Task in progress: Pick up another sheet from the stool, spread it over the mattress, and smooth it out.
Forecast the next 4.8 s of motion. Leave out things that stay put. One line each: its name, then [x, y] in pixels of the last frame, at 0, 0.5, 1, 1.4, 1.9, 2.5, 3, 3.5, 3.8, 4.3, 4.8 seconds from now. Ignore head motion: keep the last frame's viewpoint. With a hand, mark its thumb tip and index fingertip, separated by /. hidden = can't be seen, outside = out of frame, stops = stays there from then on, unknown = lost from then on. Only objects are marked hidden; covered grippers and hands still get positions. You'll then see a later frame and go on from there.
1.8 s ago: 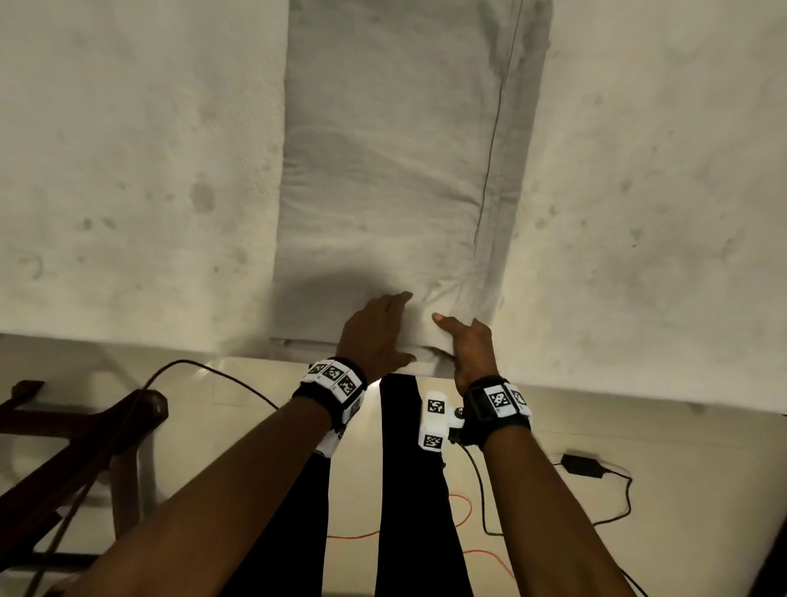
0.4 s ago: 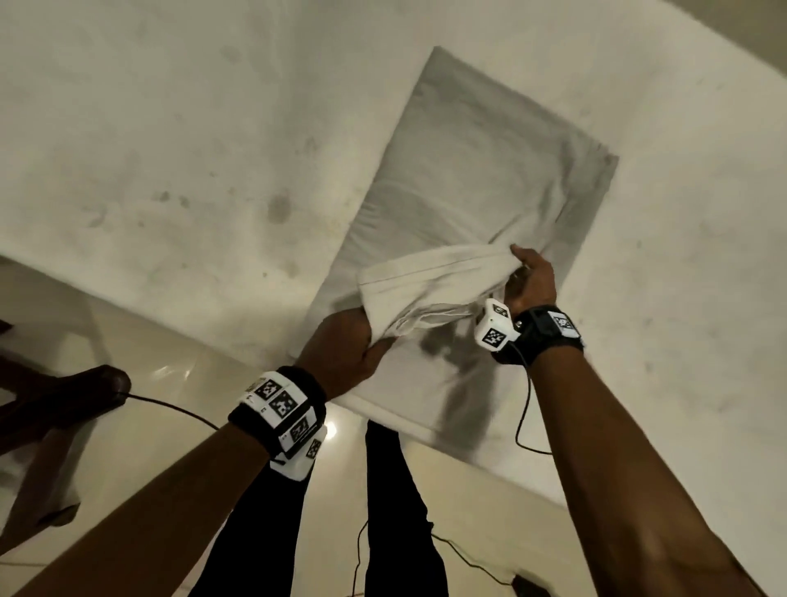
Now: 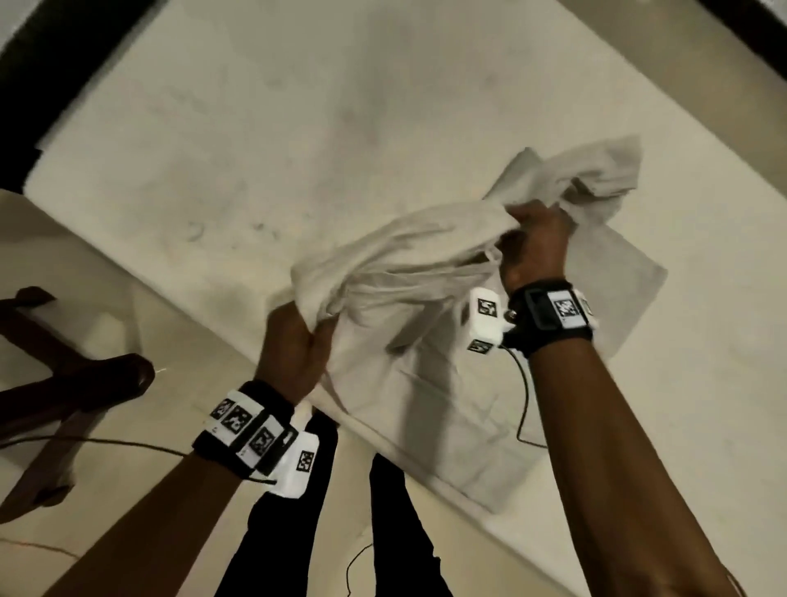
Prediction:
light grey bed sheet: [461, 308] [416, 248] [417, 252] [415, 248] [400, 241] [395, 233] [407, 242] [408, 237] [414, 233] [407, 236] [414, 247]
left hand: [333, 308]/[336, 307] [221, 327]/[202, 311] [271, 285]/[240, 293] [288, 308]/[287, 304] [233, 294]/[212, 266] [257, 285]/[218, 275] [273, 294]/[221, 274] [321, 312]/[339, 310] [237, 278]/[185, 256] [248, 269]/[247, 258] [306, 292]/[280, 255]
right hand: [499, 215]/[515, 210] [333, 286]/[334, 268] [374, 340]/[381, 331] [339, 260]/[352, 256] [267, 253]/[301, 231] [306, 241]/[311, 239] [310, 249]/[316, 254] [320, 247]/[344, 230] [347, 251]/[339, 238] [332, 246]/[323, 246] [335, 253]/[325, 237]

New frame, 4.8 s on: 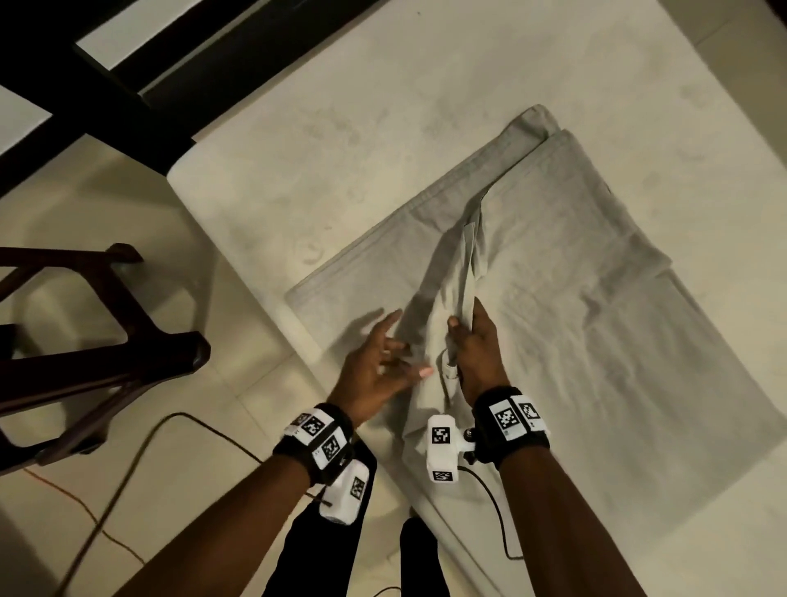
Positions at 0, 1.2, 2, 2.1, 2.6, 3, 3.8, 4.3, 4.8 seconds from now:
light grey bed sheet: [547, 345] outside [733, 585] [728, 577] [728, 558] [710, 551] [732, 568] [769, 585] outside
left hand: [427, 365]/[402, 313] outside outside outside outside outside [776, 540]/outside outside outside
right hand: [456, 324]/[449, 303] outside outside outside outside outside outside outside outside

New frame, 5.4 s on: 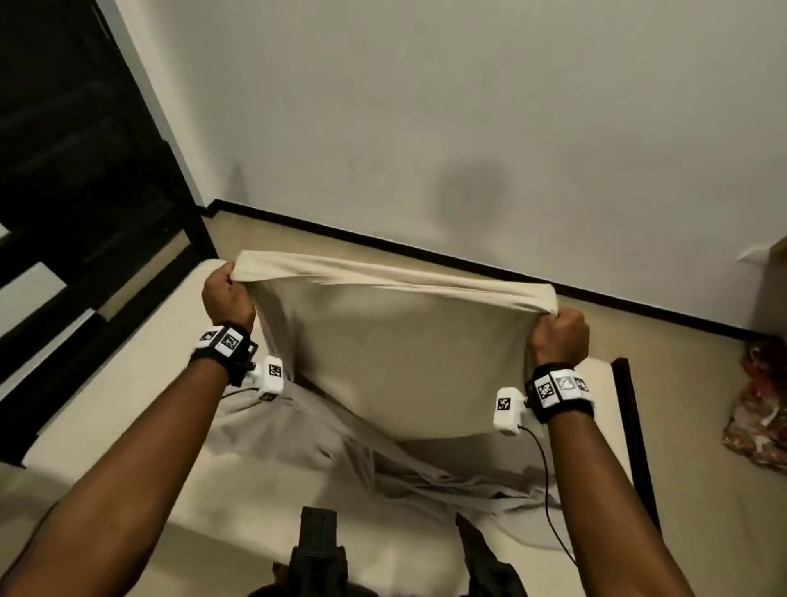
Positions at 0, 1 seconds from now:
light grey bed sheet: [393, 375] [411, 410]
left hand: [237, 277]/[247, 282] [233, 346]/[224, 349]
right hand: [555, 312]/[546, 323] [583, 391]/[585, 402]

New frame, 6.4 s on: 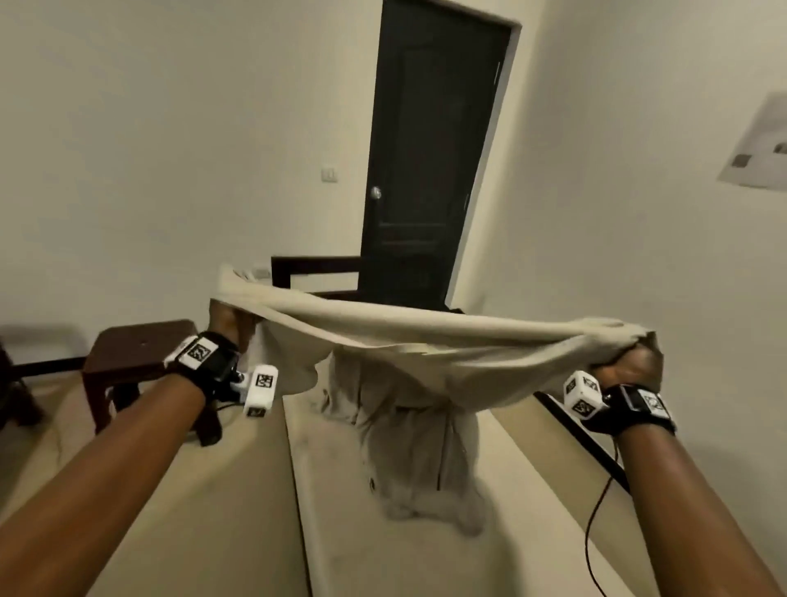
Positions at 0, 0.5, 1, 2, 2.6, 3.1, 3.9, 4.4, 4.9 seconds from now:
light grey bed sheet: hidden [407, 507] [432, 592] [584, 579] outside outside outside [471, 567] [471, 567]

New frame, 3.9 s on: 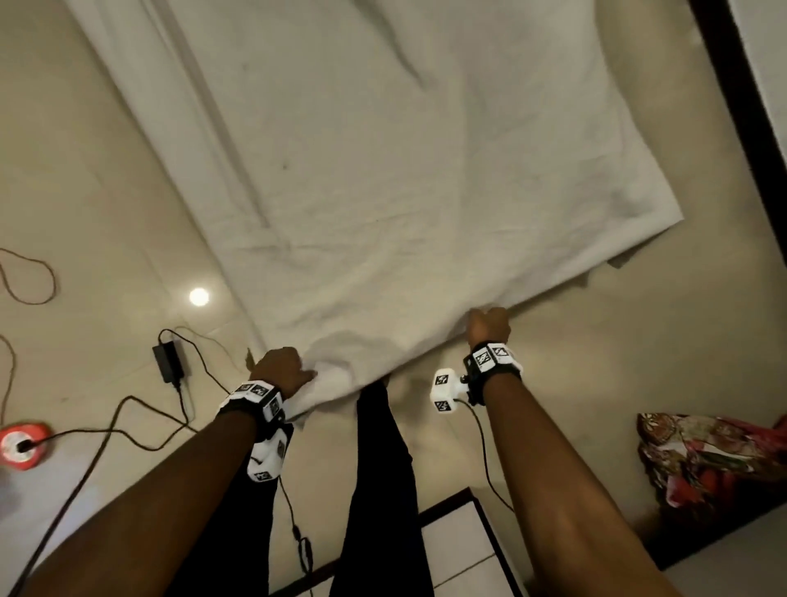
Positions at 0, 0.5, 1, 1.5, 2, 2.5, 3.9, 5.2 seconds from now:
light grey bed sheet: [387, 172] [390, 79] [390, 79] [390, 79] [390, 79] [390, 79] outside outside
left hand: [316, 372]/[295, 368] [127, 286]/[119, 280] outside outside outside outside outside outside
right hand: [470, 313]/[483, 316] [303, 276]/[305, 277] outside outside outside outside outside outside

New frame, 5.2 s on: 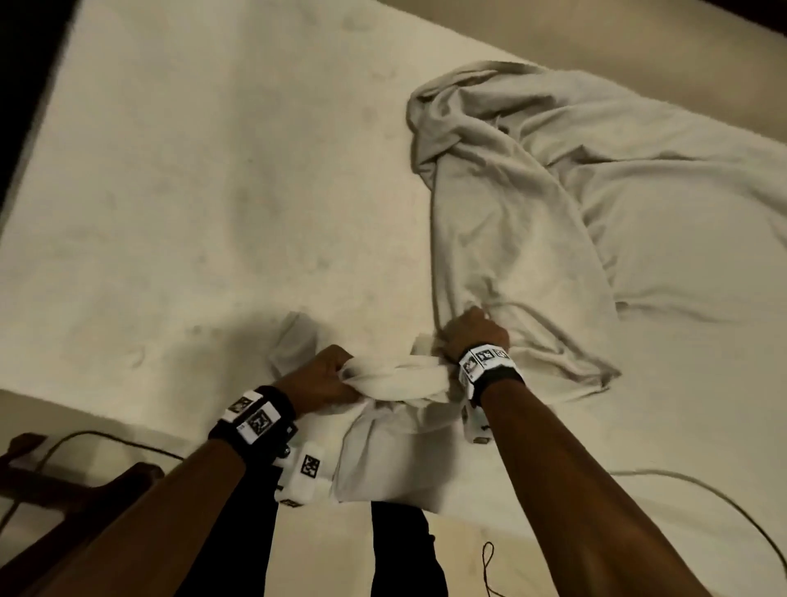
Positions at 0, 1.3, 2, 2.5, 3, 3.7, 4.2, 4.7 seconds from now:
light grey bed sheet: [603, 295] [495, 278] [558, 276] [430, 245] [305, 215] [333, 212] [364, 206] [375, 242]
left hand: [372, 397]/[364, 378] [90, 459]/[124, 459] [73, 388]/[81, 400] unknown
right hand: [448, 333]/[460, 319] [227, 235]/[283, 212] [396, 221]/[370, 229] unknown

